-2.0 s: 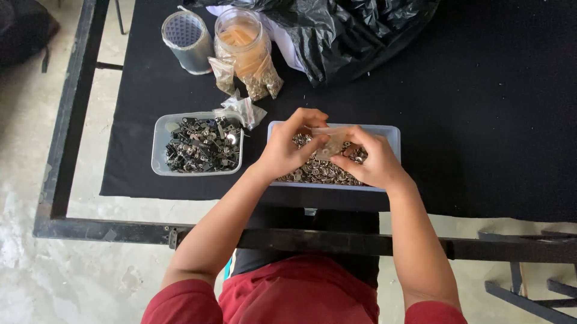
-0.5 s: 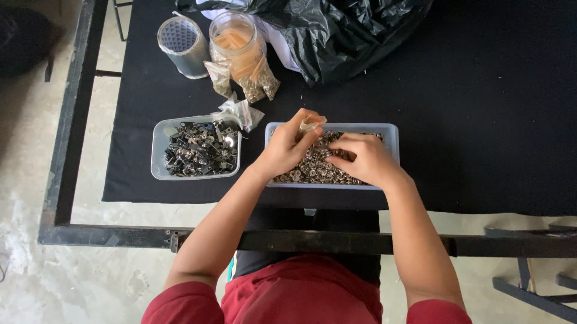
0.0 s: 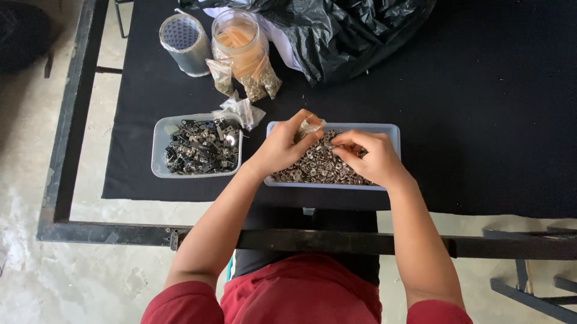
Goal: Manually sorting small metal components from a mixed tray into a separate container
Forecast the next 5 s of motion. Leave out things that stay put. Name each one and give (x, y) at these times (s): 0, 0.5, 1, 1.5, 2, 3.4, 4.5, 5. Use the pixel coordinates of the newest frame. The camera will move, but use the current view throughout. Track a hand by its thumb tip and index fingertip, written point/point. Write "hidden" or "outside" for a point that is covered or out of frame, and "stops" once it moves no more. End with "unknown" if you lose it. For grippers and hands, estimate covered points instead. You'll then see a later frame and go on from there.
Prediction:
small clear zip bag: (310, 128) (309, 129) (308, 126) (308, 128) (308, 129) (309, 132) (312, 132) (317, 146)
left hand: (317, 135)/(319, 127) (319, 136)/(318, 126) (317, 135)/(317, 123) (316, 135)/(317, 125) (317, 137)/(318, 126) (318, 139)/(319, 128) (320, 141)/(318, 130) (323, 156)/(320, 142)
right hand: (336, 151)/(330, 142) (341, 136)/(339, 135) (328, 155)/(320, 142) (330, 154)/(329, 151) (328, 158)/(326, 153) (333, 150)/(328, 144) (336, 139)/(329, 138) (330, 145)/(326, 145)

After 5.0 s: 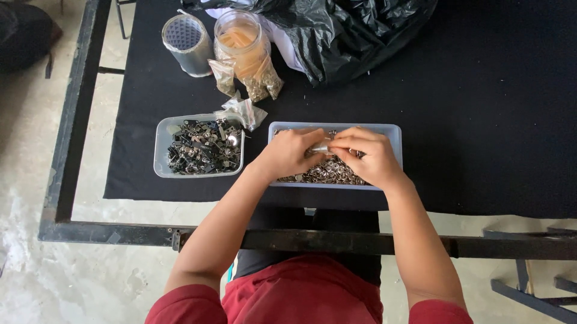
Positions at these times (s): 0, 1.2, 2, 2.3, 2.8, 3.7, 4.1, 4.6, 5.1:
small clear zip bag: (319, 147) (317, 139) (328, 135) (326, 138) (320, 137) (320, 138) (318, 135) (320, 137) (321, 141)
left hand: (325, 156)/(323, 142) (323, 146)/(324, 136) (334, 146)/(334, 135) (333, 145)/(332, 137) (330, 144)/(328, 137) (328, 146)/(325, 137) (328, 142)/(324, 134) (330, 144)/(325, 137) (330, 148)/(326, 139)
right hand: (332, 146)/(329, 146) (355, 143)/(374, 154) (334, 153)/(333, 146) (334, 153)/(337, 148) (330, 151)/(333, 148) (335, 155)/(333, 151) (341, 153)/(336, 147) (349, 155)/(368, 140) (338, 151)/(334, 145)

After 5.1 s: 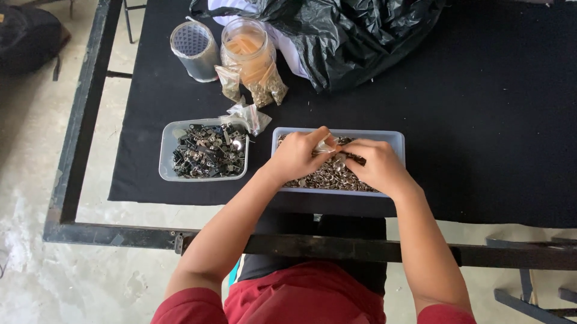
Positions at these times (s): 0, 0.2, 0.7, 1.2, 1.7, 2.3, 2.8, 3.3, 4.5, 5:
small clear zip bag: (325, 146) (325, 145) (325, 145) (327, 145) (329, 147) (333, 152) (322, 135) (325, 132) (332, 149) (328, 154)
left hand: (334, 153)/(330, 145) (333, 153)/(330, 144) (334, 152)/(331, 143) (333, 153)/(330, 143) (335, 156)/(330, 145) (339, 167)/(336, 145) (327, 141)/(328, 135) (330, 136)/(327, 133) (343, 162)/(338, 141) (337, 163)/(331, 153)
right hand: (342, 157)/(338, 150) (340, 156)/(332, 153) (339, 161)/(334, 157) (345, 154)/(339, 152) (357, 139)/(358, 135) (342, 149)/(340, 150) (356, 137)/(362, 144) (339, 158)/(338, 154) (353, 148)/(342, 150) (342, 154)/(338, 157)

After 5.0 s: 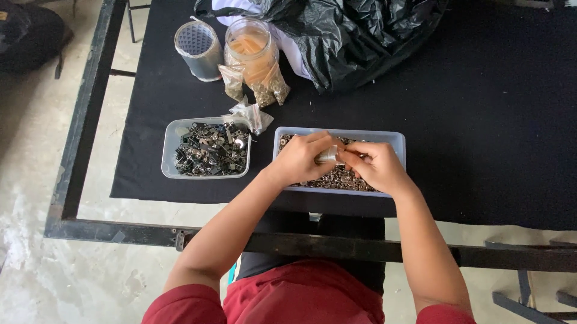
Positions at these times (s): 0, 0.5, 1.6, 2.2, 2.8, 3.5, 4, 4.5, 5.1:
small clear zip bag: (328, 154) (330, 149) (298, 117) (307, 124) (317, 133) (316, 133) (309, 131) (323, 140) (330, 148)
left hand: (337, 163)/(331, 153) (336, 160)/(332, 142) (309, 113)/(306, 109) (322, 121)/(316, 117) (333, 135)/(327, 127) (330, 132)/(324, 128) (323, 125)/(319, 122) (338, 145)/(330, 132) (341, 160)/(337, 138)
right hand: (342, 154)/(338, 157) (361, 141)/(351, 139) (347, 154)/(344, 136) (345, 161)/(341, 154) (340, 160)/(339, 149) (325, 165)/(324, 160) (346, 151)/(343, 146) (345, 152)/(342, 146) (350, 145)/(346, 136)

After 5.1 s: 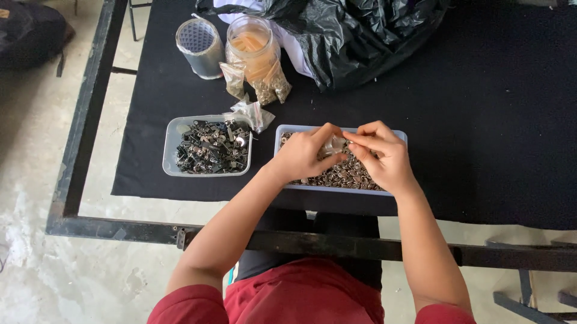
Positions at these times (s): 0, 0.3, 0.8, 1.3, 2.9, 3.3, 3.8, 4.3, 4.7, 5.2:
small clear zip bag: (332, 147) (333, 150) (338, 141) (341, 154) (356, 157) (394, 139) (394, 148) (370, 152) (358, 146) (368, 143)
pinch of small silver metal fasteners: hidden hidden hidden hidden hidden hidden hidden (327, 154) (324, 148) (342, 144)
left hand: (343, 159)/(339, 137) (342, 164)/(344, 139) (348, 151)/(345, 119) (545, 277)/(575, 224) (46, 19)/(50, 36) (337, 153)/(342, 148) (371, 179)/(369, 166) (339, 158)/(343, 151) (334, 154)/(340, 146) (356, 144)/(355, 144)
right hand: (352, 144)/(348, 134) (345, 151)/(346, 148) (355, 138)/(348, 140) (338, 158)/(342, 145) (354, 163)/(349, 148) (398, 130)/(391, 125) (379, 149)/(384, 133) (355, 158)/(356, 150) (343, 148)/(348, 149) (347, 139)/(358, 143)

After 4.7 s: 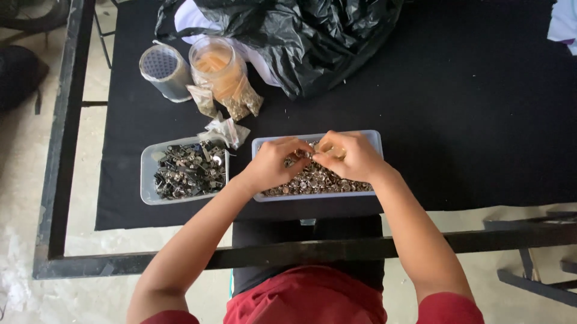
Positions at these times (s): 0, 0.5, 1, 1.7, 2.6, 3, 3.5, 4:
pinch of small silver metal fasteners: (298, 156) (315, 149) (305, 154) (291, 149) (303, 170) (300, 158) (299, 156) (298, 152)
left hand: (308, 161)/(313, 152) (329, 148)/(328, 147) (316, 159)/(319, 155) (299, 153)/(305, 147) (317, 182)/(321, 166) (313, 163)/(316, 157) (313, 164)/(314, 156) (310, 156)/(312, 151)

